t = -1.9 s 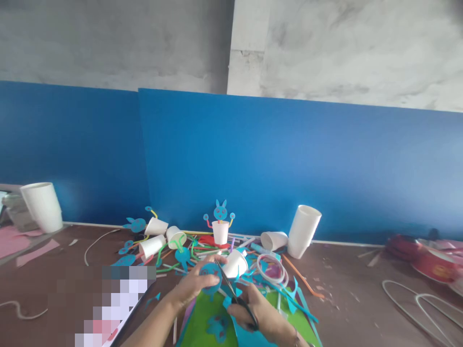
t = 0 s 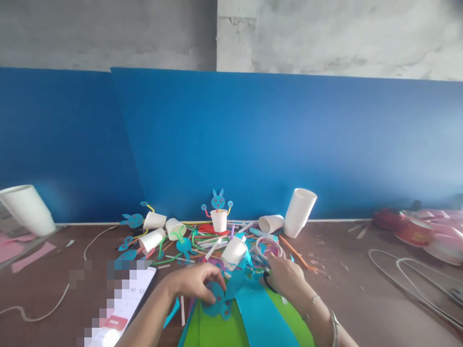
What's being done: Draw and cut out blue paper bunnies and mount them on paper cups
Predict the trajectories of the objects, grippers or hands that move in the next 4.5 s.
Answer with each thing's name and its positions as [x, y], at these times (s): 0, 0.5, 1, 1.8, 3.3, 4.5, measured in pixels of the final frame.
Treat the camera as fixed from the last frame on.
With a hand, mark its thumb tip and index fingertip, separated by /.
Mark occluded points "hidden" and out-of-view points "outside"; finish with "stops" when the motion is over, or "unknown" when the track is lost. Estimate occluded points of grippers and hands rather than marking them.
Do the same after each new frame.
black-handled scissors: [266, 278] [267, 276] [264, 283] [256, 289] stops
blue paper bunny head: [214, 298] [218, 317] stops
white paper cup with purple and blue straws: [234, 253] [231, 252] [224, 248] [240, 275] [229, 301] [223, 292]
left hand: [214, 306]/[229, 292] [223, 264]/[222, 264] [219, 257]/[215, 239] [237, 275]/[237, 253] [231, 266]/[233, 269] [232, 255]/[226, 266]
right hand: [269, 278]/[267, 258] [268, 275]/[270, 268] [262, 282]/[263, 271] [246, 249]/[248, 258] [238, 265]/[234, 269] [253, 232]/[251, 232]

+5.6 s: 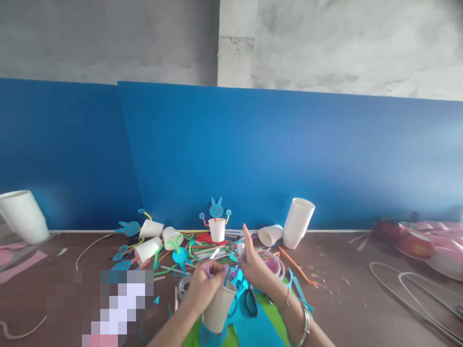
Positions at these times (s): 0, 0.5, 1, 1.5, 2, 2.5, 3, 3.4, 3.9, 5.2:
blue paper bunny head: [212, 336] [212, 336] [212, 336] [212, 336] [212, 336] [212, 336] outside [233, 259] [232, 262] [231, 263]
white paper cup with purple and blue straws: [218, 307] [213, 300] [214, 300] [216, 301] [212, 299] [202, 281] [208, 283] [223, 310] [225, 312] [229, 315]
blue and white glue stick: hidden [236, 267] [233, 268] [238, 264] [238, 260] [243, 277] stops
left hand: [228, 269]/[224, 277] [222, 264]/[218, 272] [218, 267]/[218, 271] [217, 269]/[218, 271] [215, 264]/[215, 267] [206, 254]/[204, 256] [213, 255]/[210, 258] [229, 276]/[227, 274] [230, 280]/[229, 274] [236, 274]/[234, 277]

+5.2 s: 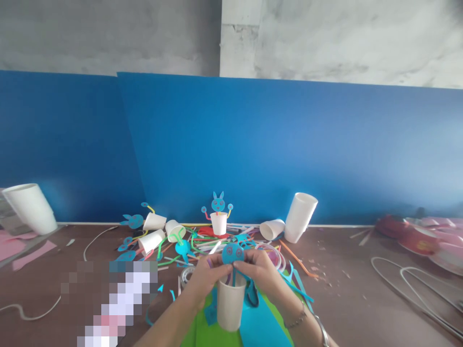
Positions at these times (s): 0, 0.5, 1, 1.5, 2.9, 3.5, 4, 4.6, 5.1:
blue paper bunny head: [233, 254] [233, 254] [234, 256] [232, 256] [217, 251] [210, 246] [209, 244] [207, 243] [211, 246]
white paper cup with purple and blue straws: [230, 304] [231, 303] [233, 307] [234, 304] [216, 291] [209, 284] [208, 282] [207, 280] [208, 285]
left hand: [237, 265]/[235, 268] [234, 261]/[232, 269] [236, 263]/[228, 275] [237, 262]/[235, 264] [222, 257]/[222, 253] [212, 251]/[212, 248] [211, 249]/[212, 246] [210, 247]/[211, 244] [213, 251]/[214, 247]
right hand: [233, 261]/[234, 269] [232, 263]/[235, 269] [232, 263]/[238, 273] [234, 261]/[240, 268] [253, 272]/[248, 266] [235, 319]/[228, 326] unknown

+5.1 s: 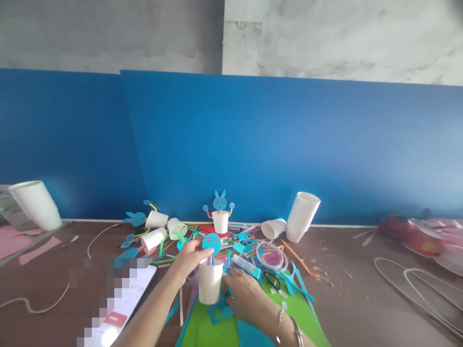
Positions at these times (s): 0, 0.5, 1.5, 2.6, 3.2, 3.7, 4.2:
white paper cup with purple and blue straws: [210, 282] [208, 286] hidden hidden [214, 299] stops
small blue paper paw cutout: hidden [233, 272] [234, 271] [234, 257] [232, 256] [234, 259] hidden
left hand: [214, 249]/[215, 246] [215, 253]/[214, 249] [237, 283]/[242, 270] [233, 261]/[234, 245] [231, 258]/[231, 259] [230, 260]/[232, 265] [221, 244]/[219, 252]
right hand: [232, 300]/[224, 293] [240, 280]/[234, 275] [240, 273]/[236, 258] [241, 261]/[241, 264] [237, 258]/[231, 264] [237, 262]/[237, 277] [259, 248]/[256, 255]

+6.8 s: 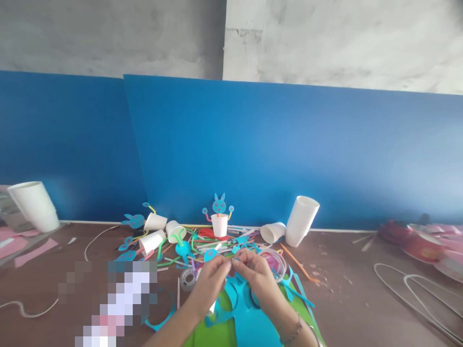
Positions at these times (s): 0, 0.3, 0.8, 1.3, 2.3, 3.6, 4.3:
left hand: [232, 258]/[231, 273] [235, 263]/[234, 273] [232, 263]/[233, 272] [229, 262]/[229, 271] [230, 264]/[231, 274] [228, 258]/[224, 263] [223, 257]/[221, 255]
right hand: [233, 259]/[239, 269] [234, 257]/[237, 268] [232, 255]/[230, 260] [233, 261]/[229, 263] [235, 259]/[229, 264] [237, 261]/[236, 264] [236, 265]/[239, 263]

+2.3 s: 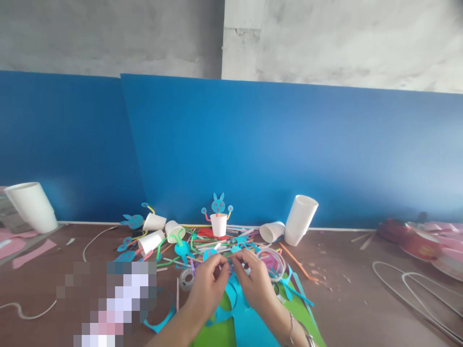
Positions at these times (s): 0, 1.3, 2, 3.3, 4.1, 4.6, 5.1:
blue paper bunny head: [209, 254] hidden hidden [229, 232] [230, 233] [229, 232] [231, 236]
white paper cup with purple and blue straws: [210, 300] [210, 300] [210, 300] [223, 263] [225, 265] [225, 264] [228, 268]
small blue paper paw cutout: [230, 260] [232, 256] [236, 252] [246, 247] [246, 247] [244, 246] [244, 251]
left hand: [229, 264]/[230, 273] [227, 258]/[223, 263] [222, 257]/[220, 255] [231, 264]/[222, 253] [233, 266]/[225, 252] [233, 265]/[225, 251] [237, 270]/[229, 256]
right hand: [234, 258]/[228, 264] [236, 260]/[235, 264] [235, 264]/[238, 262] [248, 242]/[250, 247] [246, 245]/[252, 245] [246, 242]/[248, 236] [243, 246]/[246, 256]

